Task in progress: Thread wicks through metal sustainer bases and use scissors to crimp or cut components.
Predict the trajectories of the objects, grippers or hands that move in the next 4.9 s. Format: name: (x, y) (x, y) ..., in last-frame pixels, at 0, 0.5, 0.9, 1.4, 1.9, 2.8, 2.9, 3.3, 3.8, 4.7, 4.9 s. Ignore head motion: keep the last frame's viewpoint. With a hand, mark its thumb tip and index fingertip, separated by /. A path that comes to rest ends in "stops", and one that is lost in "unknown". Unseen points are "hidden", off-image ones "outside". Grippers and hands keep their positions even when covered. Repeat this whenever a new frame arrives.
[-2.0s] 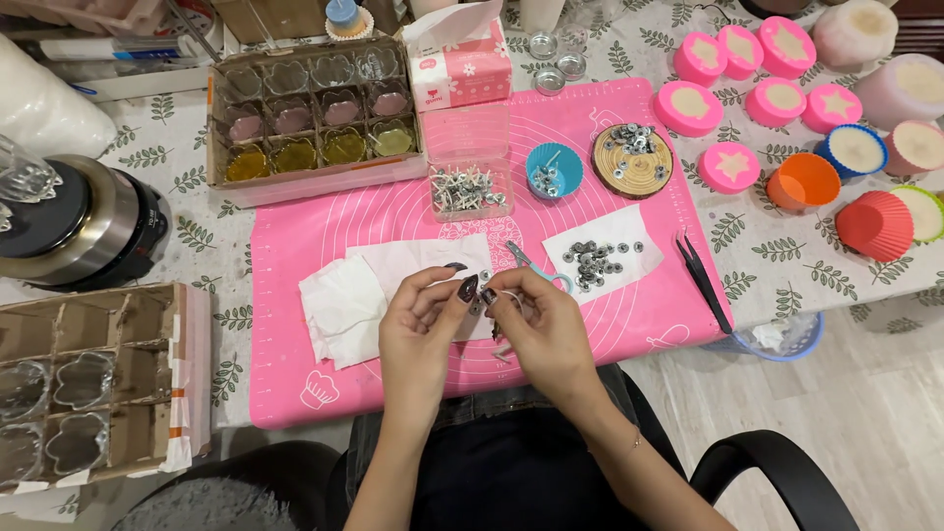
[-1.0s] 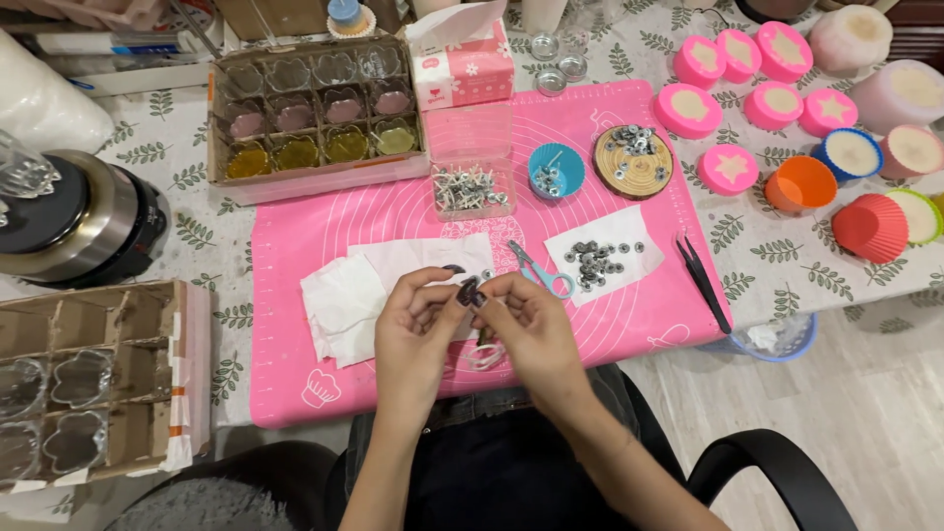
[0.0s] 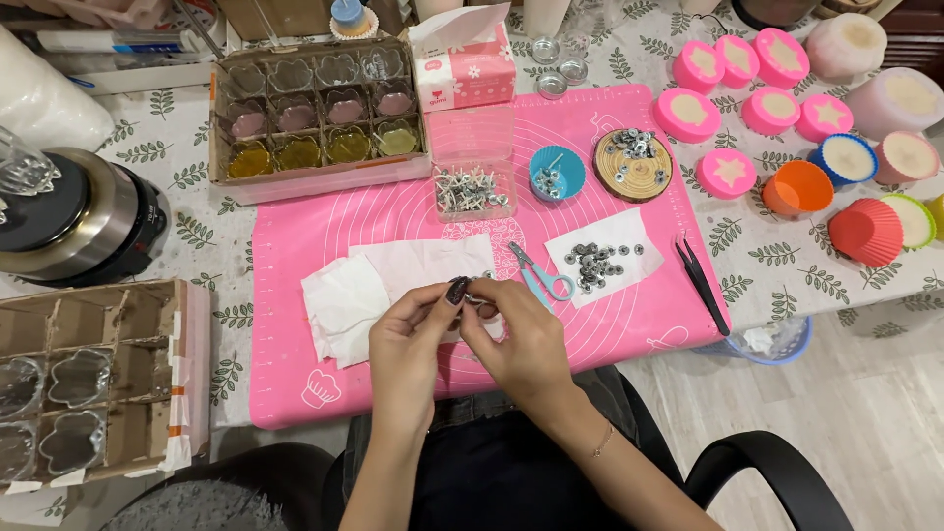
light blue scissors: (535, 271) (535, 271) (535, 271) (535, 271) (535, 271) (527, 271) (521, 259) (480, 331) (480, 325) (509, 309) (530, 283)
long white wick string: (479, 302) (485, 296) (491, 308) (482, 304) (497, 318) (471, 327) (470, 324) (451, 331) (457, 321) (480, 311) (480, 311)
small metal sustainer base: (465, 295) (471, 284) (468, 298) (454, 300) (481, 294) (442, 290) (439, 286) (442, 279) (453, 281) (446, 181) hidden
left hand: (452, 297)/(462, 287) (462, 293)/(450, 279) (463, 300)/(458, 315) (449, 289)/(456, 303) (468, 301)/(449, 268) (436, 290)/(416, 265) (433, 286)/(412, 260) (432, 282)/(405, 260) (443, 286)/(416, 260) (441, 189)/(432, 166) (452, 196)/(448, 161)
right hand: (464, 312)/(470, 287) (482, 301)/(487, 276) (483, 313)/(479, 289) (483, 304)/(477, 274) (501, 298)/(505, 287) (537, 301)/(549, 273) (526, 301)/(541, 267) (491, 349)/(469, 355) (490, 340)/(460, 336) (522, 339)/(479, 302) (539, 312)/(519, 271)

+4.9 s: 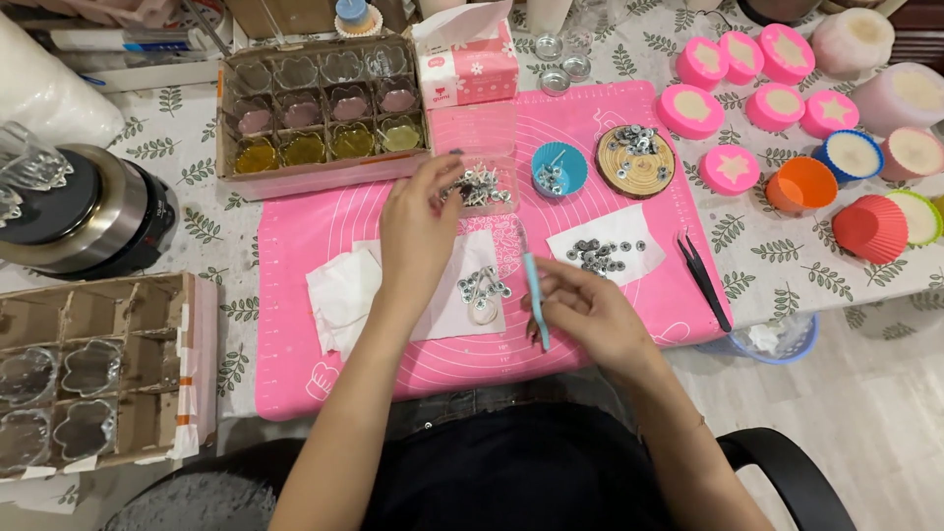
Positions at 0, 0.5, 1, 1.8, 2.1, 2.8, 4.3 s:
light blue scissors: (533, 280) (520, 238) (510, 249) stops
long white wick string: (484, 307) (484, 307) (484, 304) (491, 283) (481, 281) (478, 286) (484, 298)
small metal sustainer base: hidden hidden (469, 296) (444, 271) (457, 274) (464, 277) (471, 291)
left hand: (455, 194)/(451, 159) (414, 266)/(409, 250) (462, 301)/(455, 262) (432, 281)/(433, 260) (444, 281)/(447, 265) (448, 287)/(452, 267) (459, 297)/(450, 270)
right hand: (541, 310)/(522, 269) (528, 267)/(532, 250) (513, 283)/(501, 272) (496, 290)/(490, 280) (485, 292)/(485, 287) (480, 292)/(479, 280) (479, 302)/(476, 294)

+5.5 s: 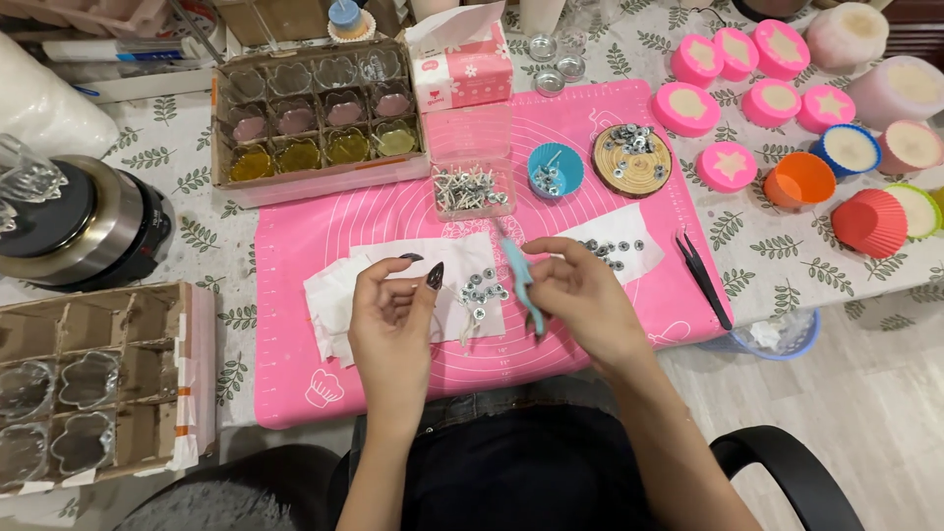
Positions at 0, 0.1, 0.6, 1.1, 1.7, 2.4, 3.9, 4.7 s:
light blue scissors: (519, 274) (533, 285) (479, 326) (483, 324) (548, 303) (523, 256) (532, 251) (532, 251)
long white wick string: (463, 313) (467, 309) (458, 303) (466, 300) (492, 264) (492, 264) (510, 311) (517, 312)
small metal sustainer base: (437, 283) (440, 277) (448, 275) (458, 276) (458, 173) hidden hidden hidden
left hand: (432, 285)/(415, 265) (431, 279)/(412, 260) (438, 277)/(416, 261) (449, 277)/(427, 261) (441, 180)/(423, 130) (482, 239)/(467, 199) (490, 296)/(477, 255) (442, 287)/(426, 258)
right hand: (532, 291)/(527, 259) (536, 303)/(520, 260) (493, 332)/(463, 340) (495, 334)/(465, 334) (557, 331)/(520, 282) (536, 270)/(530, 254) (523, 302)/(509, 296) (503, 305)/(495, 296)

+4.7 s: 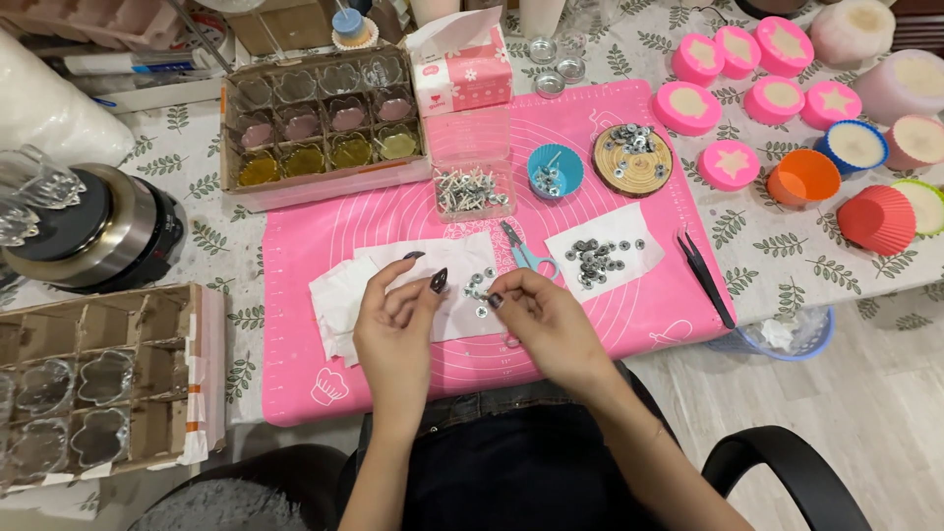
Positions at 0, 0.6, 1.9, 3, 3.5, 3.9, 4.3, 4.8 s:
light blue scissors: (524, 254) (524, 254) (524, 254) (508, 267) (466, 322) (472, 317) (486, 311) (519, 308)
long white wick string: (509, 313) (494, 305) (476, 292) (449, 250) (452, 247) (457, 249) (464, 277) (464, 277)
small metal sustainer base: (441, 286) (451, 289) (472, 288) (426, 269) (437, 270) (443, 270) (445, 262) (429, 176)
left hand: (434, 290)/(418, 262) (439, 291)/(426, 260) (444, 293)/(404, 251) (415, 281)/(418, 260) (426, 283)/(428, 264) (429, 288)/(431, 269) (432, 276)/(434, 257) (424, 198)/(423, 169)
right hand: (495, 306)/(488, 298) (475, 303)/(477, 293) (484, 291)/(487, 254) (520, 293)/(512, 262) (476, 342)/(457, 318) (482, 336)/(458, 316) (493, 333)/(465, 315) (522, 347)/(520, 297)

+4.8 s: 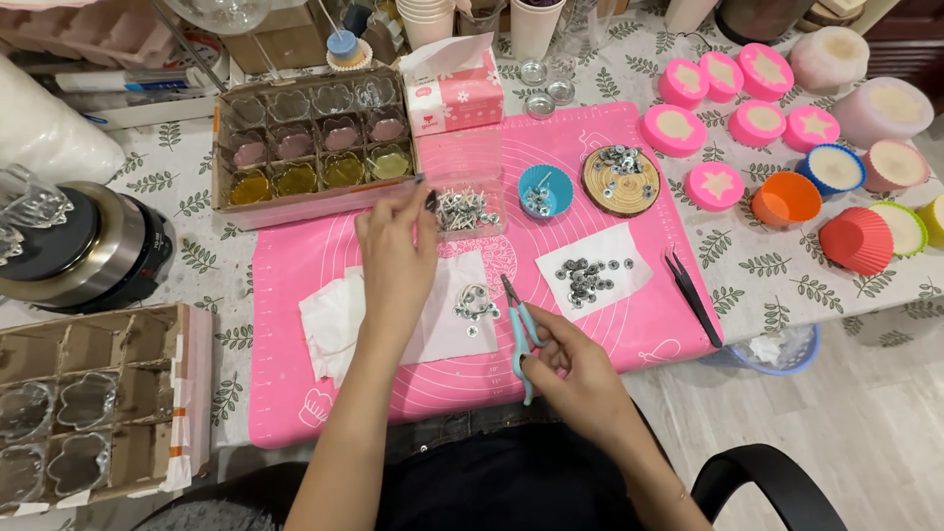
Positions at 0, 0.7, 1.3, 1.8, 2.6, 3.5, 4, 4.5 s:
light blue scissors: (522, 329) (520, 296) stops
long white wick string: (469, 302) (471, 299) (472, 286) (485, 293) (526, 305) (531, 308) (506, 303) (488, 302)
left hand: (427, 217)/(426, 188) (466, 287)/(453, 257) (439, 279)/(438, 254) (441, 299)/(443, 300) (465, 296)/(459, 278) (467, 299)/(464, 282) (447, 289)/(455, 280) (444, 294)/(467, 281)
right hand: (524, 365)/(522, 314) (530, 325)/(532, 297) (522, 279)/(511, 274) (550, 269)/(540, 264) (539, 313)/(527, 302) (530, 311)/(521, 307) (498, 308)/(493, 304) (492, 305)/(490, 293)

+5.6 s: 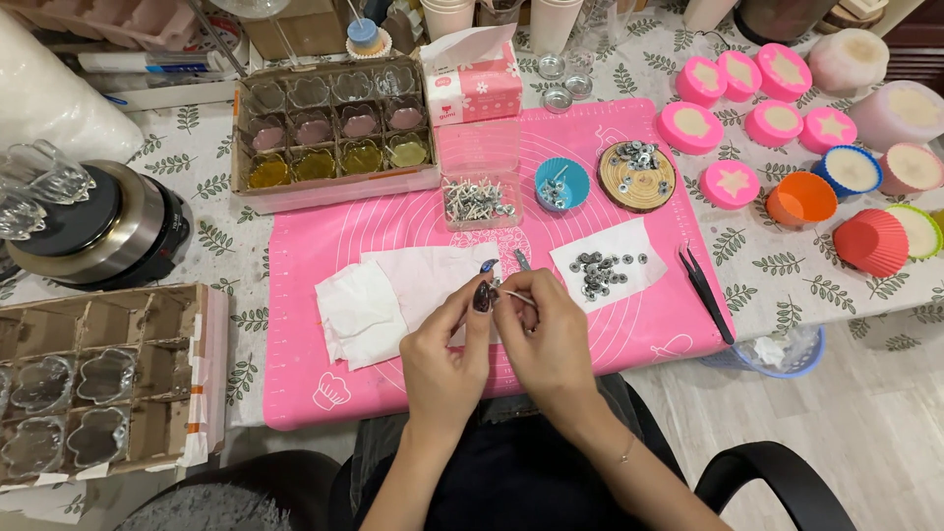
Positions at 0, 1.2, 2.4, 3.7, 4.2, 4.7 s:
light blue scissors: (525, 267) (525, 267) (525, 283) (513, 340) (522, 348) (545, 297)
long white wick string: (515, 296) (502, 303) (482, 274) (477, 280) hidden hidden
small metal sustainer base: (491, 291) (495, 292) (463, 279) (478, 287) (453, 215) hidden
left hand: (485, 296)/(483, 274) (479, 295)/(474, 267) (450, 287)/(447, 259) (466, 296)/(456, 267) (443, 235)/(442, 222) (482, 262)/(476, 230)
right hand: (505, 297)/(509, 290) (519, 298)/(512, 288) (544, 309)/(543, 283) (525, 364)/(492, 331) (532, 372)/(503, 324) (549, 331)/(558, 294)

